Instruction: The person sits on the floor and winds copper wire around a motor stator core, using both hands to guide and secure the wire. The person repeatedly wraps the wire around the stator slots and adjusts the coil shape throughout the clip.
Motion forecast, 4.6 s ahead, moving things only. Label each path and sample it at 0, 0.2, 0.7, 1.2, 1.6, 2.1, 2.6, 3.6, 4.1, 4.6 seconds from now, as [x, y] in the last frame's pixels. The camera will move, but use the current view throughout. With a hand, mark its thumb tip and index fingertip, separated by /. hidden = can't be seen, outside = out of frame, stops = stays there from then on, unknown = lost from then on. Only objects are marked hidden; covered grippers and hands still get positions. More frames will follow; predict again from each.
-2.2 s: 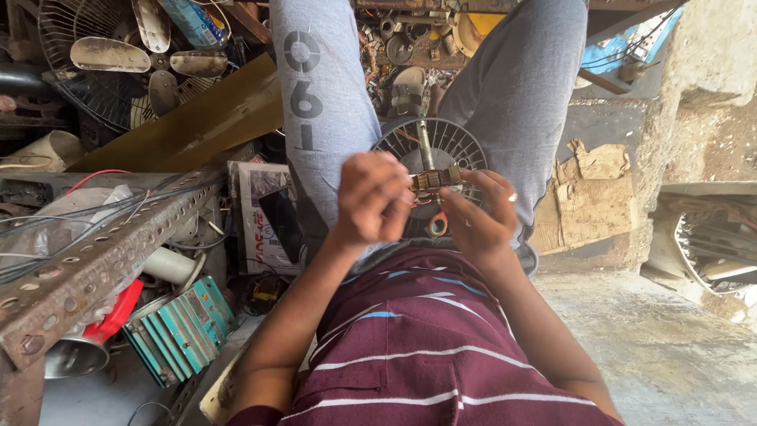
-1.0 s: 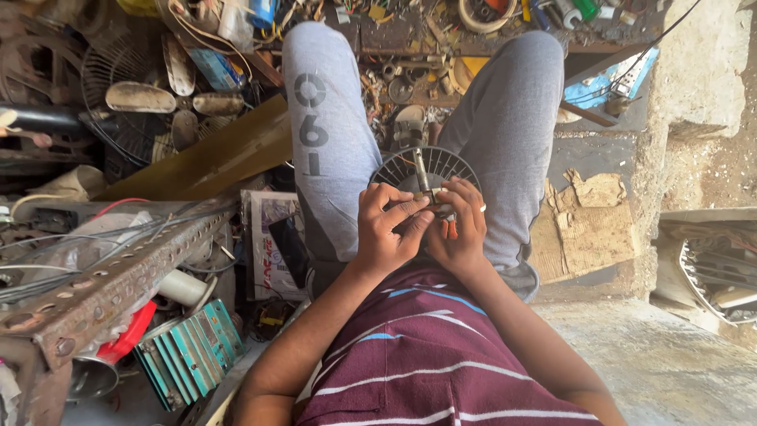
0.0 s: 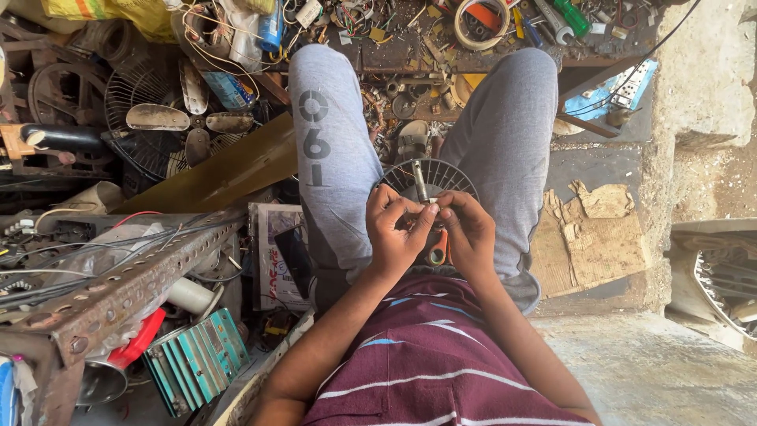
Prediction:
left hand: [437, 206]/[424, 212] [436, 205]/[424, 210] [434, 215]/[425, 212] [438, 234]/[429, 210] [423, 224]/[417, 203] [412, 207]/[414, 179] [411, 207]/[414, 185] [409, 180]/[413, 172] [405, 212]/[398, 209] [413, 272]/[408, 269]
right hand: [442, 211]/[440, 203] [441, 210]/[437, 205] [442, 209]/[441, 203] [445, 209]/[442, 199] [445, 210]/[441, 200] [445, 210]/[440, 201] [444, 212]/[440, 202] [488, 197]/[449, 184] [470, 178]/[431, 199] [427, 250]/[418, 233]

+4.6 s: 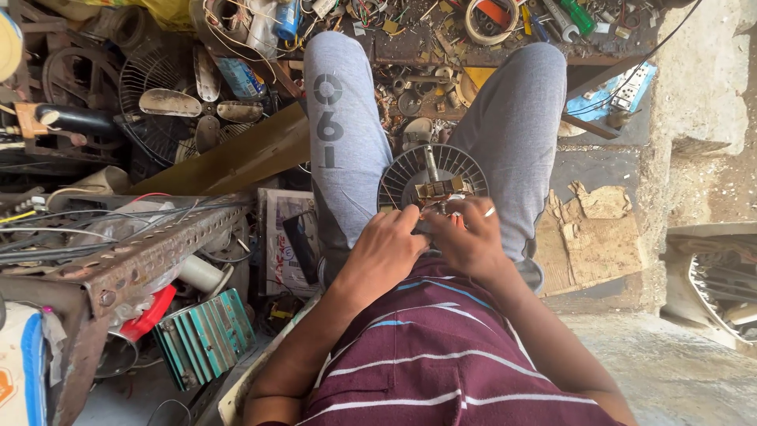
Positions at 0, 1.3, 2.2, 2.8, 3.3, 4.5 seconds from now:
thin copper wire: [421, 206] [430, 208] [429, 204] [429, 200] [400, 186] [401, 192]
left hand: [424, 246]/[419, 244] [426, 228]/[424, 226] [439, 247]/[441, 224] [445, 148]/[438, 144] [439, 247]/[437, 236] [431, 245]/[431, 238]
right hand: [437, 227]/[430, 209] [442, 231]/[440, 221] [471, 188]/[472, 175] [470, 185]/[472, 185] [457, 206]/[448, 201] [450, 210]/[444, 205]

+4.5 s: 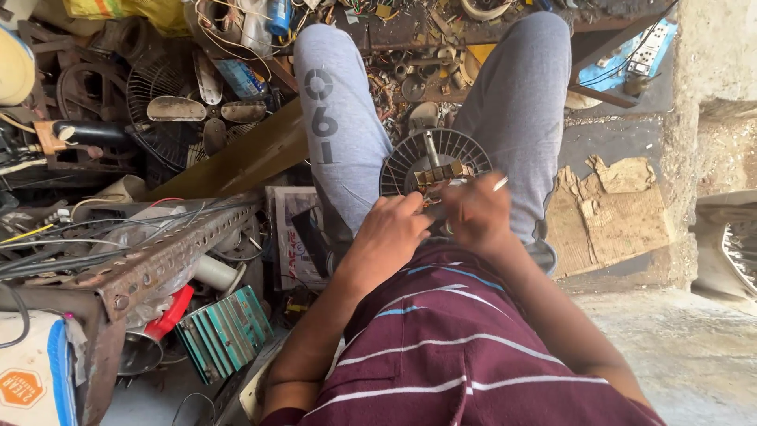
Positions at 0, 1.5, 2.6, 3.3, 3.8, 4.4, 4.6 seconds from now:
motor stator with metal shaft: [440, 175] [455, 173] [458, 173] [442, 171] stops
thin copper wire: [396, 180] hidden hidden [428, 186] stops
left hand: [430, 233]/[429, 225] [455, 150]/[449, 151] [458, 139]/[453, 141] [424, 137]/[416, 133] [433, 216]/[428, 210] [433, 209]/[430, 207] [434, 215]/[434, 212]
right hand: [448, 194]/[441, 190] [450, 190]/[453, 184] [453, 190]/[456, 188] [471, 134]/[443, 160] [466, 145]/[443, 157] [478, 170]/[466, 155] [452, 208]/[438, 192]

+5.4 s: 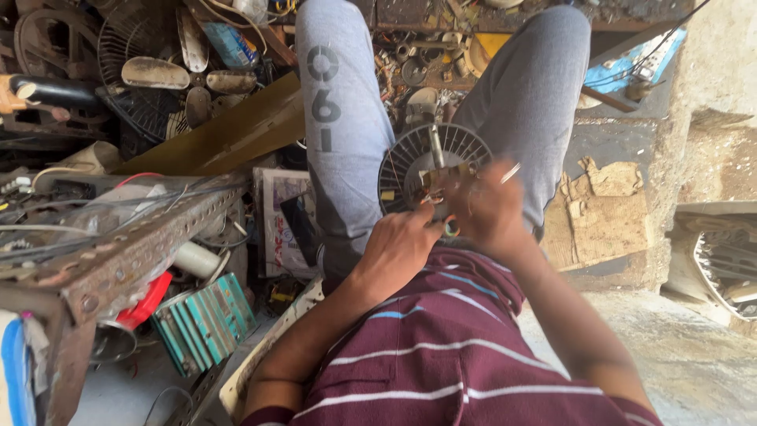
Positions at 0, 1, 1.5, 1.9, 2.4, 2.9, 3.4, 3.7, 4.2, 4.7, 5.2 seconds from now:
motor stator with metal shaft: [441, 179] [440, 175] [442, 175] [466, 179] [443, 177] [447, 178] [447, 177] [450, 176] [442, 177] [465, 179] [446, 175]
thin copper wire: [428, 199] [422, 189] [427, 192] [427, 192] [428, 193] [432, 196] [432, 193] [433, 191] [396, 177] [415, 184] [435, 191]
left hand: [432, 232]/[437, 228] [420, 122]/[413, 120] [439, 224]/[434, 223] [457, 164]/[450, 166] [416, 155]/[408, 153] [432, 230]/[426, 228] [440, 209]/[439, 203] [451, 133]/[439, 131] [433, 224]/[428, 217] [457, 160]/[450, 167] [429, 189]/[424, 185]
right hand: [449, 183]/[444, 171] [465, 143]/[441, 165] [455, 178]/[456, 175] [456, 198]/[462, 196] [468, 141]/[444, 162] [447, 217]/[442, 204] [450, 212]/[451, 206] [461, 190]/[463, 193] [463, 147]/[448, 153] [455, 202]/[458, 195] [465, 146]/[445, 161]

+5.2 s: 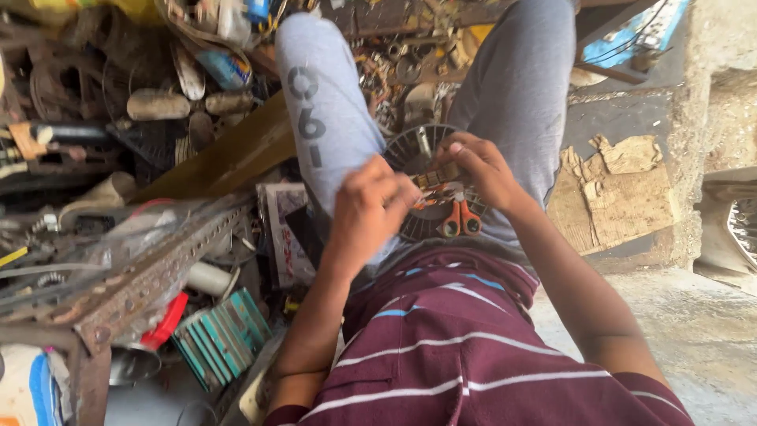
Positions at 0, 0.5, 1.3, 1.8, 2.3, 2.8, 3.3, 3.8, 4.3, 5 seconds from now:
left hand: [416, 193]/[411, 190] [432, 211]/[434, 206] [435, 143]/[425, 138] [394, 138]/[384, 143] [422, 243]/[419, 235] [431, 130]/[421, 129] [433, 241]/[431, 228] [449, 122]/[435, 123] [435, 234]/[433, 229] [425, 128]/[414, 129]
right hand: [452, 146]/[434, 162] [442, 220]/[445, 207] [446, 200]/[442, 201] [466, 158]/[439, 163] [434, 219]/[424, 205] [463, 181]/[462, 178] [451, 179]/[449, 168] [452, 193]/[457, 188] [457, 157]/[444, 157] [460, 164]/[448, 166]

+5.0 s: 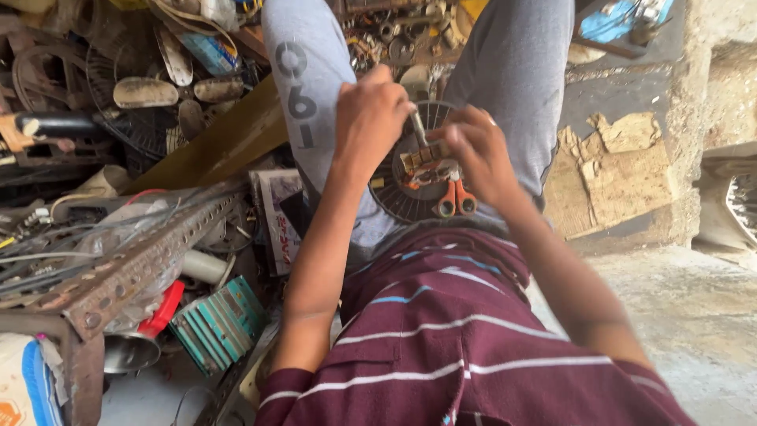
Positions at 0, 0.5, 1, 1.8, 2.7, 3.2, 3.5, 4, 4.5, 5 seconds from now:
motor stator with metal shaft: [427, 156] [430, 155] [428, 153] [426, 150] [419, 159] [418, 159] [423, 156] [415, 162] [426, 153] [441, 147]
thin copper wire: [414, 176] [380, 161] [413, 170] [392, 158] [383, 177] [411, 181] [411, 181] [412, 182] [414, 178] [419, 168]
left hand: [415, 102]/[405, 104] [422, 208]/[422, 210] [407, 111]/[398, 108] [381, 163]/[378, 161] [353, 124]/[349, 123] [421, 217]/[419, 207] [417, 206]/[411, 202] [426, 206]/[421, 199] [424, 218]/[421, 219] [439, 105]/[427, 108]
right hand: [451, 137]/[440, 141] [436, 198]/[429, 187] [456, 164]/[453, 163] [438, 185]/[434, 169] [433, 167]/[424, 154] [421, 134]/[418, 137] [435, 177]/[428, 164] [417, 143]/[412, 146] [434, 186]/[423, 182] [437, 173]/[443, 171]

